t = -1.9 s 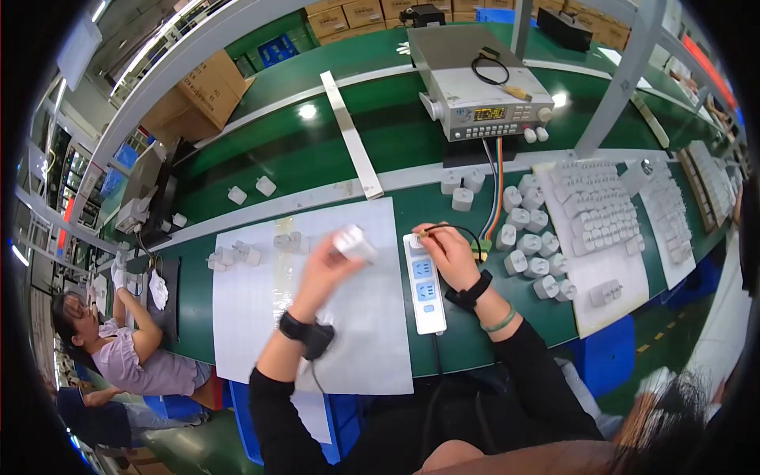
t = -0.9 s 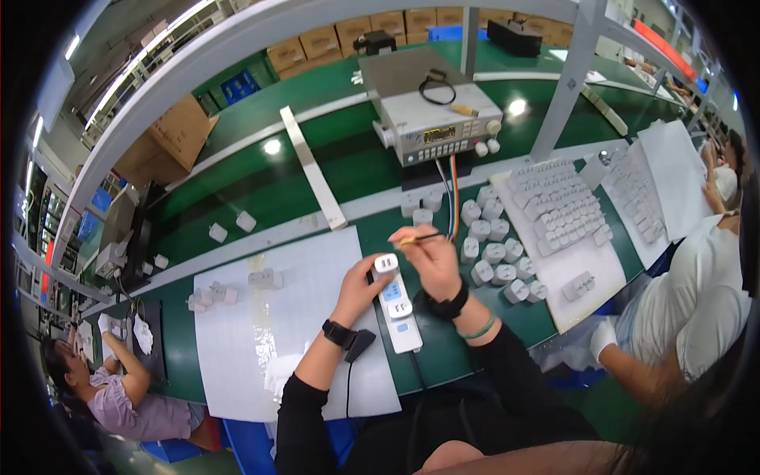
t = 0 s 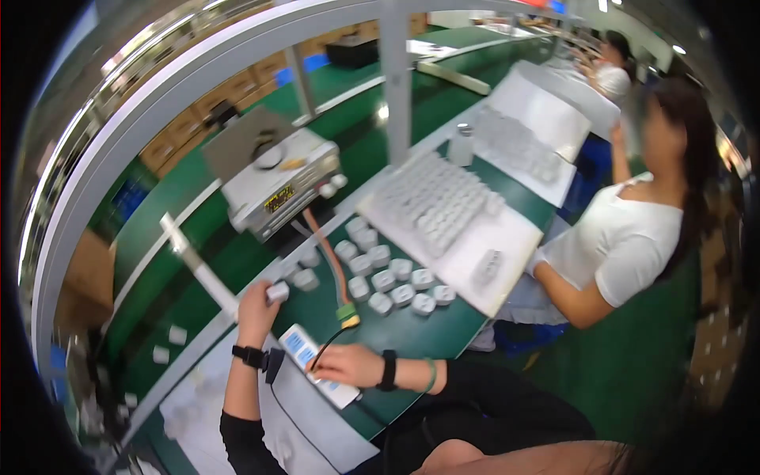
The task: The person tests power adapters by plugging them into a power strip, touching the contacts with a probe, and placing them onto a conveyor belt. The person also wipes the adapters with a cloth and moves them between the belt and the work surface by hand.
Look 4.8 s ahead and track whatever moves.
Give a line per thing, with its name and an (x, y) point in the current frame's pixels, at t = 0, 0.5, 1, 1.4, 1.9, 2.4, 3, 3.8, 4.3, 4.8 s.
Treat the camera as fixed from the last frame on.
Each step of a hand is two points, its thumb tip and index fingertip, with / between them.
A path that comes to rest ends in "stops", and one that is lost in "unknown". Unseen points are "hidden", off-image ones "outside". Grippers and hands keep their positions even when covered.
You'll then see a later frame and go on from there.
test probe with black cable: (312, 367) (312, 365) (312, 361) (313, 364) (326, 364) (328, 362) (298, 320) (295, 332) (299, 323) (296, 322)
white power adapter: (277, 292) (293, 286) stops
white power adapter: (316, 372) (316, 372) (316, 372) (316, 372) (316, 372) (316, 372) (327, 367) (337, 266) (329, 277) (329, 277)
white power adapter: (178, 335) (178, 335) (170, 315) (164, 296) (288, 328) (290, 339) stops
white power adapter: (160, 355) (160, 355) (160, 355) (160, 355) (160, 355) (160, 355) (160, 355) (160, 355) (166, 337) (172, 320)
left hand: (278, 302)/(272, 290) (286, 296)/(271, 274) (189, 324)/(180, 311) (162, 305)/(154, 294) (301, 337)/(287, 319) (309, 357)/(283, 337) (343, 374)/(331, 353) (335, 272)/(333, 256) (219, 269)/(215, 260) (189, 328)/(184, 317)
right hand: (319, 376)/(312, 369) (319, 374)/(318, 366) (316, 376)/(312, 370) (320, 374)/(314, 369) (331, 370)/(319, 365) (333, 365)/(323, 361) (302, 325)/(297, 324) (296, 340)/(287, 330) (301, 331)/(300, 328) (298, 329)/(296, 327)

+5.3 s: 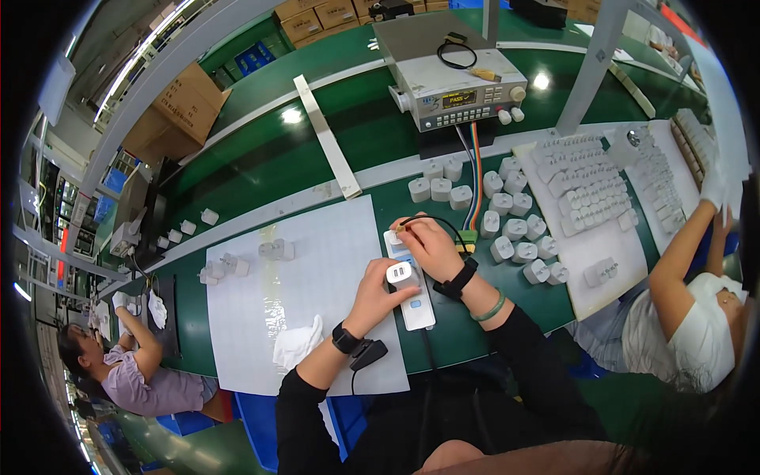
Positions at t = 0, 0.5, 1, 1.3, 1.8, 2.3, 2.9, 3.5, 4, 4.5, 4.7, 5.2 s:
test probe with black cable: (401, 227) (402, 228) (409, 221) (428, 262) (418, 281) (424, 279) (431, 287) (417, 281) (417, 279) (436, 249) (415, 221) (406, 227)
white power adapter: (393, 240) (393, 240) (400, 238) (403, 236) (397, 200) (439, 204) stops
white power adapter: (400, 274) (418, 282) (410, 286) (410, 286) (410, 286) (410, 286) (410, 286) (410, 286) (410, 286) (412, 283) (418, 283) (362, 181)
white power adapter: (209, 216) (209, 216) (209, 216) (209, 216) (209, 216) (209, 216) (291, 222) (376, 229) (399, 238) stops
left hand: (414, 290)/(400, 269) (427, 294)/(415, 275) (409, 250)/(401, 222) (408, 249)/(403, 227) (400, 211)/(393, 179) (437, 210)/(439, 191) (236, 201)/(235, 203) (382, 243)/(373, 222) (402, 249)/(395, 228) (416, 296)/(416, 272) (420, 295)/(421, 269) (364, 188)/(356, 162)
right hand: (402, 234)/(399, 229) (404, 234)/(400, 229) (412, 224)/(405, 220) (432, 267)/(421, 261) (418, 288)/(410, 278) (425, 286)/(417, 280) (430, 291)/(423, 282) (418, 286)/(411, 279) (420, 286)/(411, 277) (436, 251)/(426, 244) (417, 228)/(409, 223) (406, 235)/(404, 227)

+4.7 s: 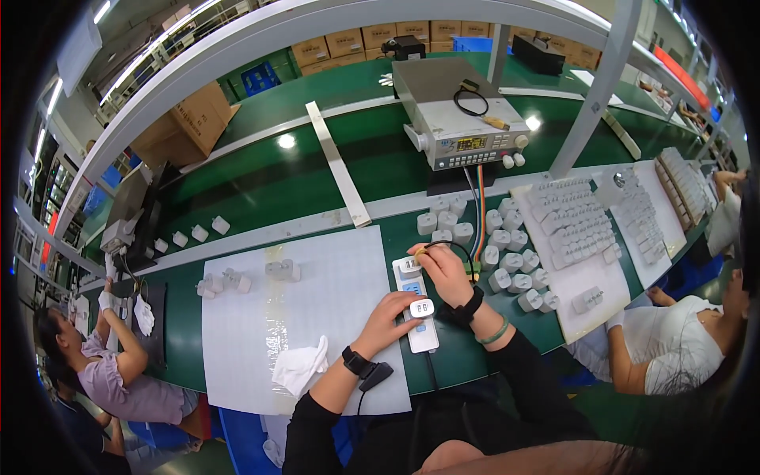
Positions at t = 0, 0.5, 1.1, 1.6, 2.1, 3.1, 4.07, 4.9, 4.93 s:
test probe with black cable: (420, 252) (410, 257) (401, 258) (396, 255) (412, 260) (409, 255) (412, 248) (413, 240) (413, 241)
white power adapter: (422, 309) (378, 210) (382, 191) (360, 191) (377, 190) (411, 191) stops
white power adapter: hidden hidden hidden hidden hidden (350, 246) (421, 315) stops
left hand: (420, 321)/(422, 297) (375, 218)/(368, 193) (376, 201)/(375, 182) (354, 200)/(356, 180) (377, 195)/(376, 179) (345, 268)/(338, 238) (416, 316)/(413, 290) (417, 306)/(415, 279) (418, 307)/(416, 280)
right hand: (422, 258)/(415, 254) (410, 264)/(408, 257) (399, 269)/(399, 265) (395, 267)/(392, 263) (412, 267)/(407, 262) (409, 264)/(407, 262) (412, 256)/(409, 253) (417, 243)/(413, 244) (418, 244)/(414, 244)

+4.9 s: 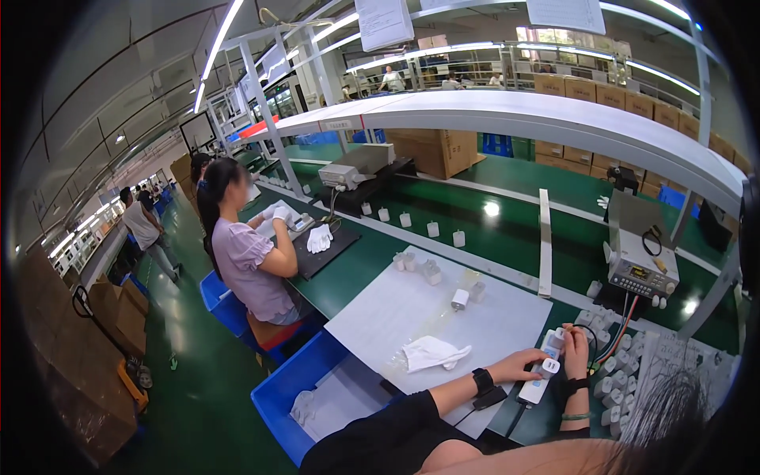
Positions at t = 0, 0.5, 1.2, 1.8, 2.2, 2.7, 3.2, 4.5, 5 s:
test probe with black cable: (566, 328) (560, 328) (556, 326) (560, 334) (585, 328) (549, 368) (542, 372) (547, 369) (556, 364)
white power adapter: (553, 340) (553, 340) (553, 340) (552, 338) (556, 337) (561, 328) (565, 278) (599, 273) (599, 273)
white power adapter: (458, 239) (458, 239) (458, 239) (458, 239) (458, 239) (458, 239) (458, 239) (557, 336) (556, 331)
left hand: (538, 376)/(550, 356) (533, 377)/(544, 359) (521, 360)/(532, 338) (546, 349)/(553, 333) (546, 352)/(554, 336) (553, 339)/(561, 322) (560, 289)/(566, 272) (546, 351)/(553, 335) (530, 380)/(542, 362)
right hand: (568, 332)/(565, 331) (560, 332)/(558, 325) (554, 332)/(553, 327) (556, 338)/(555, 335) (582, 333)/(577, 330) (547, 372)/(547, 365) (539, 379)/(540, 368) (544, 376)/(543, 364) (553, 365)/(552, 359)

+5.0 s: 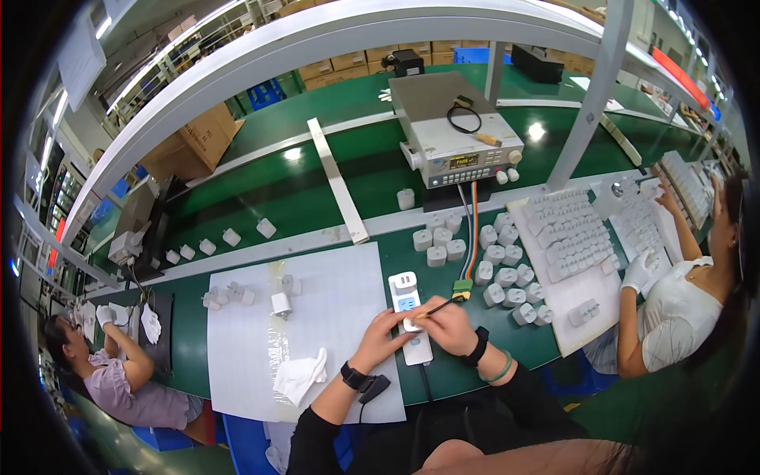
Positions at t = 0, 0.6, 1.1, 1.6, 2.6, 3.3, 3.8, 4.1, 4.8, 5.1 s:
test probe with black cable: (422, 316) (407, 277) (404, 279) (399, 286) (403, 275) (422, 315) (415, 322) (420, 326) (418, 320) (413, 320)
white power adapter: (411, 324) (410, 325) (372, 196) (413, 192) (413, 192) (413, 192) (413, 192) (413, 192) hidden hidden
white power adapter: (403, 284) (403, 284) (403, 284) (403, 284) (403, 284) (403, 281) (378, 200) (403, 198) stops
white power adapter: (266, 228) (266, 228) (266, 228) (311, 260) (413, 323) stops
white power adapter: (232, 237) (232, 237) (232, 237) (232, 237) (232, 237) (232, 237) (232, 237) (232, 237) (351, 235) (401, 277)
left hand: (410, 335)/(409, 311) (408, 334)/(409, 309) (378, 201)/(378, 185) (282, 220)/(277, 219) (407, 328)/(407, 303) (407, 293)/(404, 273) (377, 206)/(371, 189) (370, 207)/(370, 194) (338, 243)/(340, 218) (395, 285)/(399, 262)
right hand: (419, 320)/(414, 313) (410, 282)/(406, 278) (406, 284)/(400, 278) (405, 289)/(399, 281) (405, 281)/(402, 276) (424, 321)/(417, 316) (414, 328)/(411, 322) (419, 331)/(416, 323) (415, 328)/(411, 320) (414, 326)/(410, 319)

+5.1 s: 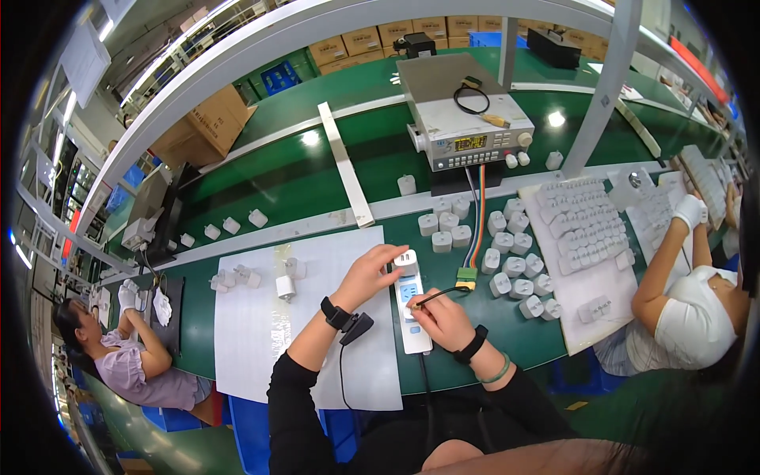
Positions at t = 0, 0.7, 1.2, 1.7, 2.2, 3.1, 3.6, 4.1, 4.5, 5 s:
test probe with black cable: (417, 306) (437, 281) (415, 261) (413, 265) (416, 267) (411, 260) (415, 260) (426, 297) (424, 311) (424, 313)
white power adapter: (411, 312) (410, 310) (371, 283) (372, 181) (403, 175) stops
white power adapter: (405, 261) (402, 269) (402, 269) (402, 269) (402, 269) (402, 269) (409, 267) (413, 267) (387, 225) (399, 190)
white power adapter: (258, 218) (258, 218) (258, 218) (258, 218) (323, 260) (415, 311) stops
left hand: (400, 269)/(405, 246) (418, 322)/(420, 298) (400, 293)/(396, 264) (388, 194)/(383, 173) (294, 203)/(294, 200) (409, 312)/(407, 284) (413, 280)/(410, 260) (414, 280)/(412, 259) (397, 239)/(394, 215) (380, 187)/(382, 174)
right hand: (417, 312)/(414, 305) (428, 288)/(424, 280) (416, 264)/(412, 259) (413, 271)/(408, 263) (414, 273)/(409, 264) (411, 268)/(409, 263) (415, 264)/(412, 262) (427, 299)/(420, 296) (423, 315)/(420, 307) (426, 320)/(419, 310)

